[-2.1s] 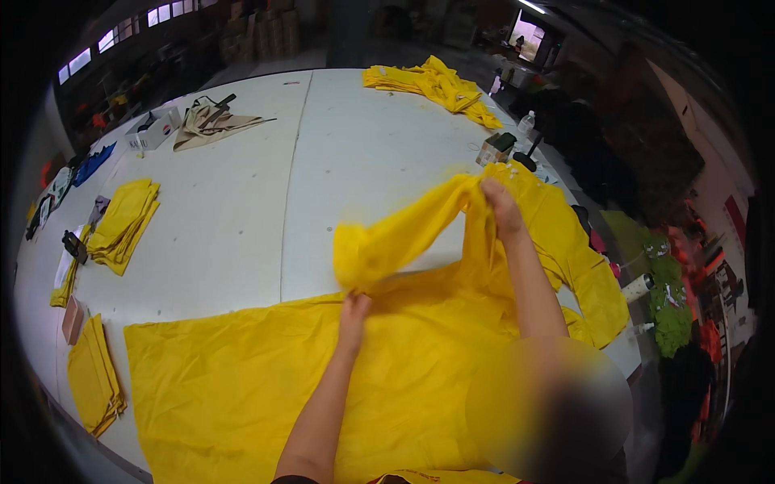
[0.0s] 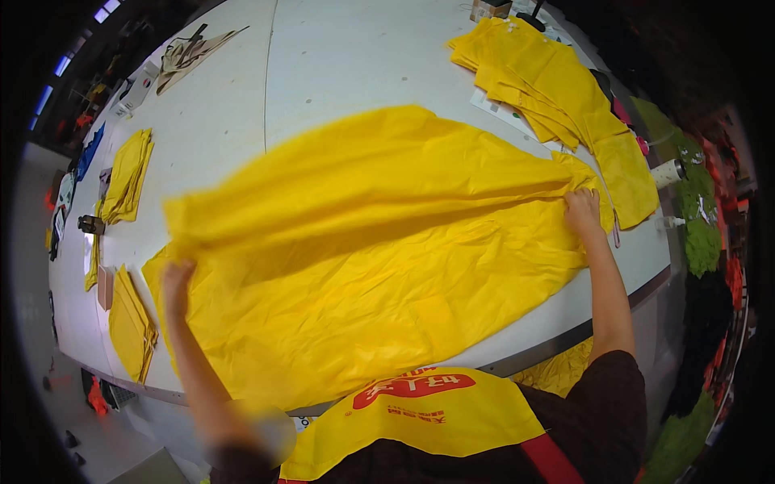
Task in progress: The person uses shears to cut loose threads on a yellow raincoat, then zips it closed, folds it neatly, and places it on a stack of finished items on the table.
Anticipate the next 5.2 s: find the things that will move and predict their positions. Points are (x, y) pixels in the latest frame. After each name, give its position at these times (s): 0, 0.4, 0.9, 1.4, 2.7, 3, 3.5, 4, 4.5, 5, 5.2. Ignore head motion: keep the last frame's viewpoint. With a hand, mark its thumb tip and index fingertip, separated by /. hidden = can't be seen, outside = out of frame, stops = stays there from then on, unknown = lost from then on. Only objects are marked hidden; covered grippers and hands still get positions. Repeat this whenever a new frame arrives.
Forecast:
yellow raincoat: (375, 254) (358, 266) (333, 268) (336, 264) (312, 336) (289, 346) (290, 331) (284, 334) (289, 339) (307, 326) (311, 327)
left hand: (176, 263)/(177, 261) (195, 266)/(197, 264) (217, 235)/(220, 252) (220, 232)/(196, 204) (228, 401)/(220, 391) (196, 406)/(192, 402) (192, 364)/(189, 362) (189, 373)/(189, 360) (251, 350)/(241, 343) (246, 388)/(223, 380) (239, 382)/(221, 375)
right hand: (567, 200)/(566, 195) (445, 194)/(452, 164) (423, 134)/(422, 118) (422, 131)/(419, 111) (485, 295)/(457, 279) (453, 343)/(436, 314) (239, 396)/(233, 376) (219, 390)/(220, 375) (275, 434)/(271, 425) (227, 327)/(222, 313) (228, 339)/(221, 321)

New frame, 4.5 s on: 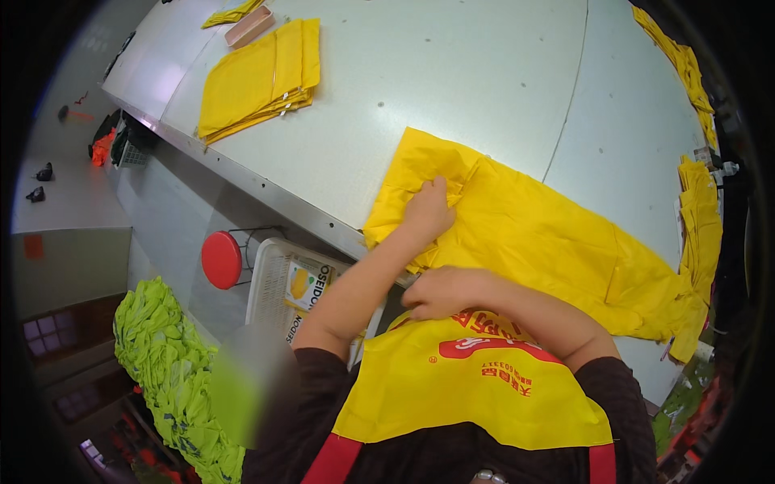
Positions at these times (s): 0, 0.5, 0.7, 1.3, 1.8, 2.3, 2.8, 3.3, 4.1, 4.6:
yellow raincoat: (539, 236) (543, 238) (539, 240) (561, 254) (594, 267) (586, 267) (603, 278) (580, 271) (580, 276) (619, 281)
left hand: (446, 207)/(437, 191) (401, 237)/(384, 208) (392, 224)/(371, 201) (489, 302)/(502, 282) (496, 258)/(502, 235) (507, 255)/(511, 235) (577, 295)/(586, 269) (569, 266)/(574, 223) (524, 248)/(522, 227) (620, 294)/(635, 259)
right hand: (419, 311)/(408, 297) (433, 166)/(432, 150) (426, 176)/(427, 155) (376, 160)/(377, 149) (663, 274)/(657, 252) (645, 281)/(653, 270) (635, 273)/(656, 256) (611, 267)/(637, 251) (587, 256)/(590, 237) (594, 261)/(584, 245)

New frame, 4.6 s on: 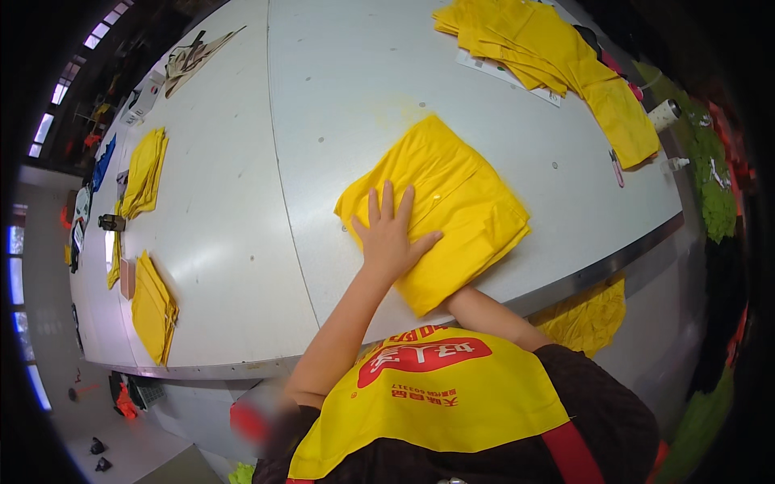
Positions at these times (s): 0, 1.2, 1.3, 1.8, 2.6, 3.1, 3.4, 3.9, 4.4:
yellow raincoat: (436, 212) (385, 228) (385, 229) (391, 256) (399, 265) (404, 280) (474, 236) (518, 235) (506, 244)
yellow storage pouch with clear front: (153, 309) (153, 309) (153, 309) (153, 309) (153, 309) (153, 309) (153, 309) (149, 313) (313, 263)
left hand: (432, 229)/(405, 187) (383, 289)/(373, 277) (381, 288)/(372, 277) (395, 307)/(395, 298) (416, 293)/(408, 289) (379, 281)/(377, 267) (174, 281)/(172, 279) (171, 296)/(174, 298) (368, 294)/(360, 286)
right hand: (394, 226)/(385, 217) (395, 282)/(392, 279) (393, 286)/(389, 286) (410, 271)/(408, 264) (395, 250)/(392, 241) (425, 286)/(395, 239) (478, 241)/(477, 217) (529, 238)/(528, 236) (515, 237)/(514, 220)

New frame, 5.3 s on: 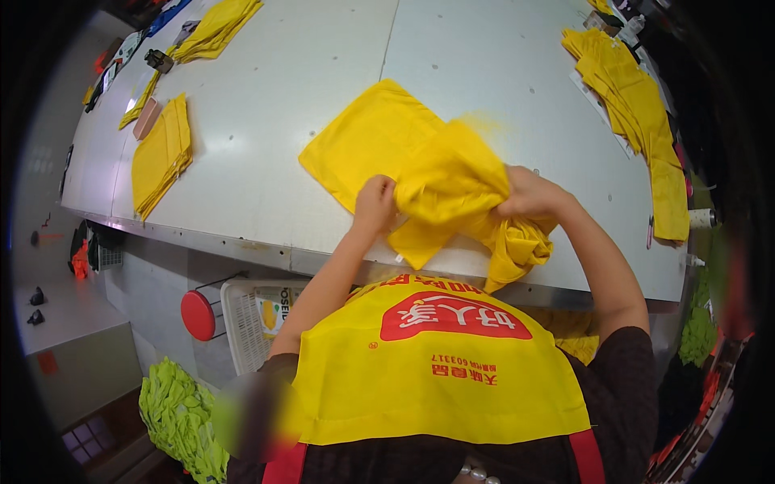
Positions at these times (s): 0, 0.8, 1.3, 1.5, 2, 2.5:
yellow raincoat: (472, 200) (483, 212) (476, 213) (468, 218) (459, 215) (465, 210)
yellow storage pouch with clear front: (369, 145) (396, 128) (452, 87) (461, 106) (484, 132) (475, 126)
left hand: (392, 186)/(391, 184) (410, 210)/(421, 189) (435, 214)/(430, 187) (431, 234)/(430, 217) (391, 214)/(403, 215) (410, 236)/(414, 238)
right hand: (498, 216)/(481, 178) (479, 190)/(470, 163) (482, 176)/(461, 159) (477, 176)/(472, 154) (498, 153)/(498, 138) (496, 140)/(502, 121)

